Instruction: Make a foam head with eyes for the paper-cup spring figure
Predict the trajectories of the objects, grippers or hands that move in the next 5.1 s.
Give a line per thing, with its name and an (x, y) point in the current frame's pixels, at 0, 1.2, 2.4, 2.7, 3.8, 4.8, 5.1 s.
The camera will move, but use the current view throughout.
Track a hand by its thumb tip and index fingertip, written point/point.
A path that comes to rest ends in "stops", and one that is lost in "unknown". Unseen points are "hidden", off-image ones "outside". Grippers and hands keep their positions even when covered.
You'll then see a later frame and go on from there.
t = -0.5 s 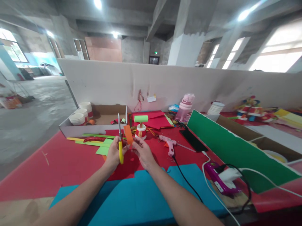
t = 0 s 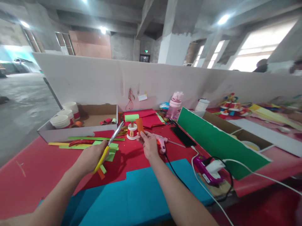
yellow-handled scissors: (109, 145) (114, 152) (115, 151) (114, 152) (111, 146) (118, 150) (118, 150)
orange foam strip: (140, 126) (129, 131) (128, 132) (128, 132) (121, 149) stops
left hand: (109, 149)/(107, 149) (109, 155)/(111, 152) (109, 154)/(110, 152) (109, 154)/(110, 153) (110, 149)/(109, 146) (113, 154)/(112, 153) (113, 154)/(113, 153)
right hand: (141, 132)/(142, 132) (133, 137)/(133, 138) (133, 139)/(133, 139) (133, 139)/(133, 139) (134, 137)/(135, 136) (133, 138)/(132, 139) (132, 139)/(131, 139)

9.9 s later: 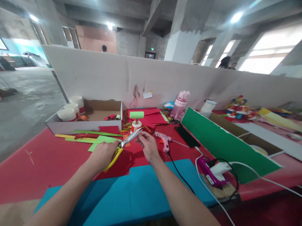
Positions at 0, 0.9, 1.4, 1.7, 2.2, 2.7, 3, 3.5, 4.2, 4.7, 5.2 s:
yellow-handled scissors: (121, 146) (121, 146) (121, 146) (121, 146) (119, 143) (118, 141) (116, 141) (112, 137) (123, 145) stops
small orange foam piece: (139, 134) (140, 133) (140, 133) (140, 133) (140, 133) (132, 139) (127, 143) (125, 143) (143, 133) stops
left hand: (115, 149)/(116, 148) (114, 149)/(115, 148) (115, 149)/(115, 148) (115, 149)/(115, 148) (115, 148)/(115, 145) (124, 142)/(120, 141) (127, 145)/(122, 144) (125, 141)/(119, 141) (120, 148)/(119, 147) stops
right hand: (138, 135)/(138, 134) (139, 134)/(139, 133) (140, 134)/(140, 133) (140, 133)/(140, 133) (141, 133)/(141, 132) (130, 140)/(133, 141) (124, 150)/(127, 143) (130, 139)/(129, 139) (143, 132)/(145, 132) (142, 133)/(144, 133) (141, 134)/(142, 133)

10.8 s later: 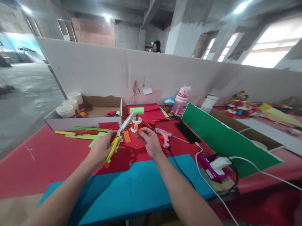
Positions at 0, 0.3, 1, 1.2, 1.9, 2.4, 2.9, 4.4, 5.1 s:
yellow-handled scissors: (118, 136) (111, 132) (109, 131) (105, 131) (111, 133) (121, 140) (122, 143) stops
small orange foam piece: (137, 133) (133, 137) (130, 135) (124, 137) (126, 138) (142, 128) stops
left hand: (120, 140)/(117, 138) (124, 138)/(120, 140) (124, 138)/(118, 137) (122, 136)/(116, 135) (127, 139)/(121, 138) (120, 144)/(117, 141) (120, 146)/(118, 144) (119, 147)/(118, 145) (117, 148)/(117, 146)
right hand: (139, 131)/(140, 131) (133, 136)/(134, 135) (133, 133)/(131, 136) (128, 137)/(127, 139) (128, 137)/(128, 137) (143, 128)/(144, 128) stops

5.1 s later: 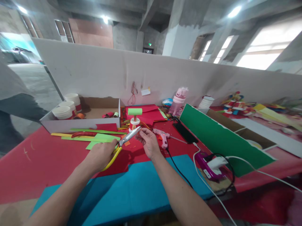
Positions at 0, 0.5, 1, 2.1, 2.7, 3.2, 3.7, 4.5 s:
yellow-handled scissors: (120, 145) (120, 145) (119, 145) (119, 145) (119, 146) (119, 145) (119, 146) (113, 135)
left hand: (115, 149)/(115, 147) (115, 149)/(115, 147) (115, 149)/(114, 147) (114, 149)/(115, 146) (115, 149)/(114, 147) (115, 149)/(113, 148) (115, 149)/(113, 149) (119, 139)/(116, 138)

